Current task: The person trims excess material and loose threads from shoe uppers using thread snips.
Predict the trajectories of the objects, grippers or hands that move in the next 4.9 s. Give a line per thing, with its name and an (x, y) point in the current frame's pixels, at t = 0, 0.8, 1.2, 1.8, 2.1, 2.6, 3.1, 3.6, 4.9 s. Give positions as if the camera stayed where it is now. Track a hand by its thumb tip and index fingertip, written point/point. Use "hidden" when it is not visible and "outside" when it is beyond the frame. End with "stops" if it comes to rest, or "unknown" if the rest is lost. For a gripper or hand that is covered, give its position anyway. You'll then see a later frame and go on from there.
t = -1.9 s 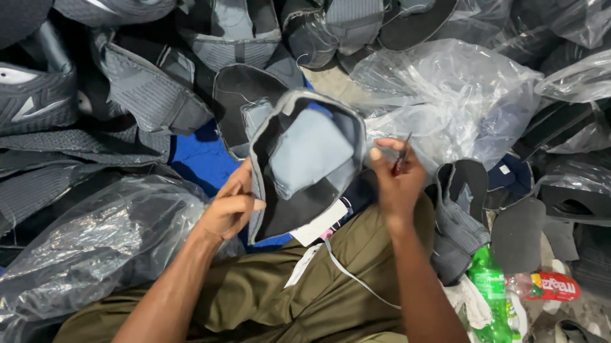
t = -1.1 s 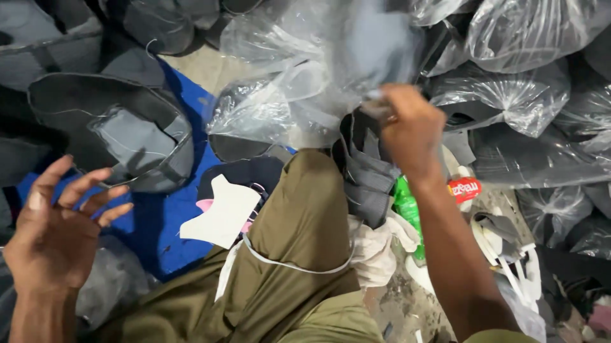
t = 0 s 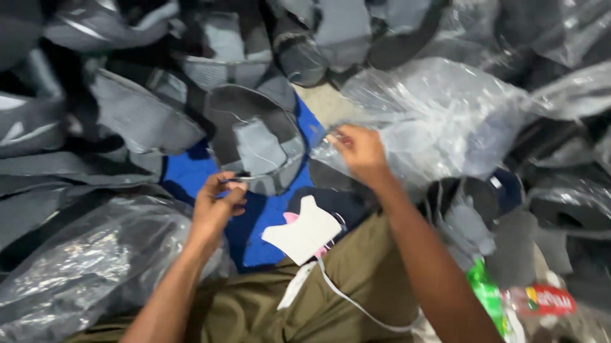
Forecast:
gray knit shoe upper: (256, 140) (259, 183) (260, 181) (256, 191) (246, 193) stops
red-handled thread snips: (336, 139) (306, 158) (300, 159) (293, 161) (292, 151) (264, 184) stops
left hand: (242, 187)/(233, 176) (235, 180)/(235, 180) (228, 178)/(217, 168) (246, 203)/(249, 194) (244, 198)/(240, 197) (246, 194)/(240, 194) (246, 194)/(240, 194) (247, 193)/(239, 193) (230, 183)/(226, 189)
right hand: (330, 140)/(336, 134) (290, 174)/(295, 167) (282, 166)/(282, 166) (279, 168)/(291, 175) (283, 163)/(291, 154) (262, 193)/(275, 185) (260, 188)/(272, 183) (259, 187)/(271, 184) (257, 196)/(270, 186)

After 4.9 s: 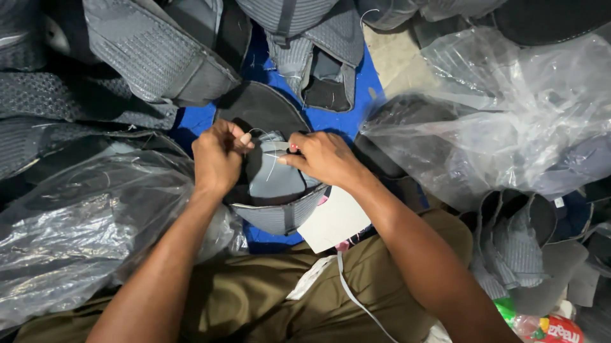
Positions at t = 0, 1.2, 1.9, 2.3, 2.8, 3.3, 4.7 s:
red-handled thread snips: (288, 148) (285, 145) (283, 147) (285, 145) (282, 146) (280, 147) (316, 125)
left hand: (247, 134)/(241, 141) (259, 135)/(256, 140) (259, 136)/(257, 141) (257, 134)/(255, 139) (260, 136)/(257, 140) (260, 136)/(258, 140) (214, 106)/(210, 112)
right hand: (280, 160)/(297, 149) (279, 154)/(293, 149) (275, 159)/(294, 150) (278, 154)/(297, 147) (276, 156)/(292, 147) (273, 157)/(289, 148) (301, 139)/(322, 137)

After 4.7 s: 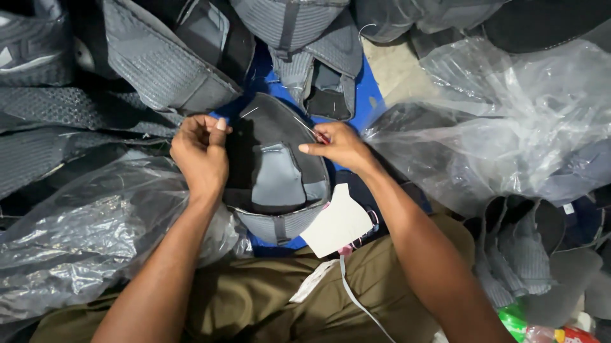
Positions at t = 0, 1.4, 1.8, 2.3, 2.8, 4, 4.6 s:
gray knit shoe upper: (277, 170) (300, 129) (301, 134) (290, 113) (295, 116) (297, 124) (294, 122)
red-handled thread snips: (318, 135) (316, 138) (311, 139) (357, 110) stops
left hand: (221, 119)/(217, 125) (261, 153)/(256, 132) (253, 164)/(255, 140) (249, 150)/(246, 131) (225, 125)/(226, 129) (249, 152)/(235, 137) (235, 135)/(226, 144)
right hand: (303, 150)/(324, 147) (296, 139)/(296, 123) (311, 136)/(294, 120) (331, 109)/(342, 118) (334, 109)/(337, 123) (342, 113)/(350, 121) (336, 110)/(345, 127)

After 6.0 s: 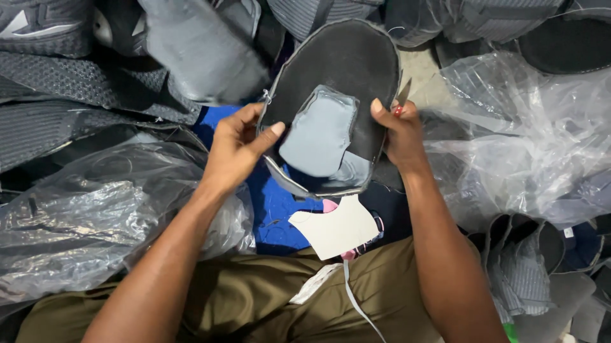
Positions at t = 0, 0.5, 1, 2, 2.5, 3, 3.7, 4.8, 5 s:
gray knit shoe upper: (329, 112) (315, 144) (308, 153) (309, 153) (312, 154) (316, 160) (313, 160) (335, 154) (338, 160)
red-handled thread snips: (399, 104) (387, 106) (375, 108) (382, 98) (319, 135) (307, 144) (308, 139) (419, 95) (408, 99)
left hand: (281, 127)/(283, 112) (274, 132)/(271, 125) (261, 117)/(260, 120) (259, 116)/(257, 123) (264, 118)/(261, 125) (273, 124)/(271, 125) (263, 119)/(262, 123) (248, 114)/(239, 103) (289, 141)/(298, 138)
right hand: (375, 104)/(376, 106) (359, 109)/(357, 103) (347, 119)/(349, 122) (368, 95)/(376, 99) (305, 145)/(316, 127) (292, 151)/(306, 137) (293, 145)/(305, 135) (402, 100)/(413, 103) (391, 102)/(406, 114)

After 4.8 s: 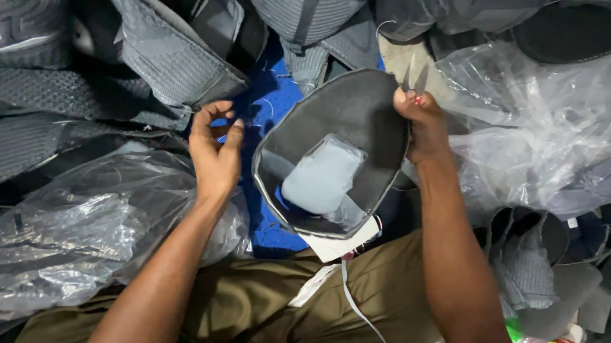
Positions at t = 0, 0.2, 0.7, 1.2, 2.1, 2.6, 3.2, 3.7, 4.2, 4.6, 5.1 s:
gray knit shoe upper: (331, 154) (334, 161) (291, 113) (303, 116) (300, 142) (308, 145) (322, 164) (314, 146) (317, 220) (372, 159) (298, 156)
red-handled thread snips: (415, 91) (404, 95) (392, 100) (387, 98) (375, 115) (429, 177) (337, 198) (374, 201) (343, 220) (445, 197) (400, 197)
left hand: (239, 119)/(230, 107) (282, 144)/(292, 141) (225, 108)/(234, 122) (271, 151)/(230, 74) (274, 139)/(265, 120) (239, 119)/(240, 122) (249, 167)/(258, 147) (223, 155)/(233, 138) (258, 198)/(272, 175) (224, 136)/(265, 141) (275, 175)/(270, 137)
right hand: (398, 96)/(409, 99) (387, 99)/(403, 110) (394, 109)/(374, 107) (363, 111)/(375, 106) (359, 136)/(370, 119) (465, 182)/(427, 169) (305, 214)/(317, 184) (355, 198)/(358, 201) (296, 250)/(290, 229) (420, 197)/(432, 183) (365, 221)/(373, 184)

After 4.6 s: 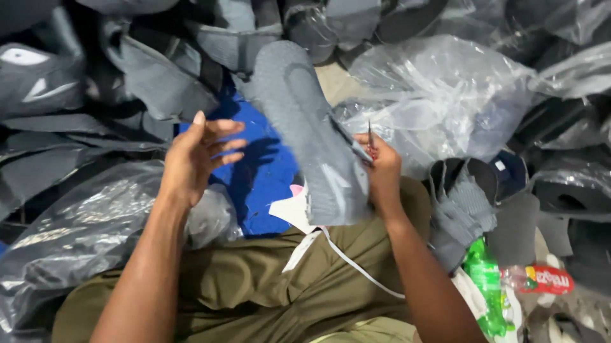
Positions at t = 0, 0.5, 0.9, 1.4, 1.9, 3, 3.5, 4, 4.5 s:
gray knit shoe upper: (313, 133) (260, 142) (267, 151) (268, 134) (267, 140) (259, 139) stops
red-handled thread snips: (371, 146) (340, 154) (323, 128) (318, 125) (314, 129) (266, 133) (285, 118) (298, 118) (300, 123)
left hand: (201, 117)/(231, 126) (244, 150)/(240, 137) (250, 153)/(248, 144) (255, 150)/(247, 124) (245, 137)/(241, 138) (243, 139)/(240, 144) (234, 136)/(230, 144) (199, 119)/(201, 121) (251, 160)/(257, 146)
right hand: (356, 152)/(359, 138) (321, 178)/(320, 152) (310, 142)/(311, 134) (301, 136)/(319, 139) (298, 143)/(312, 141) (259, 144)/(266, 129) (273, 123)/(280, 112) (284, 129)/(288, 124) (283, 131)/(285, 123)

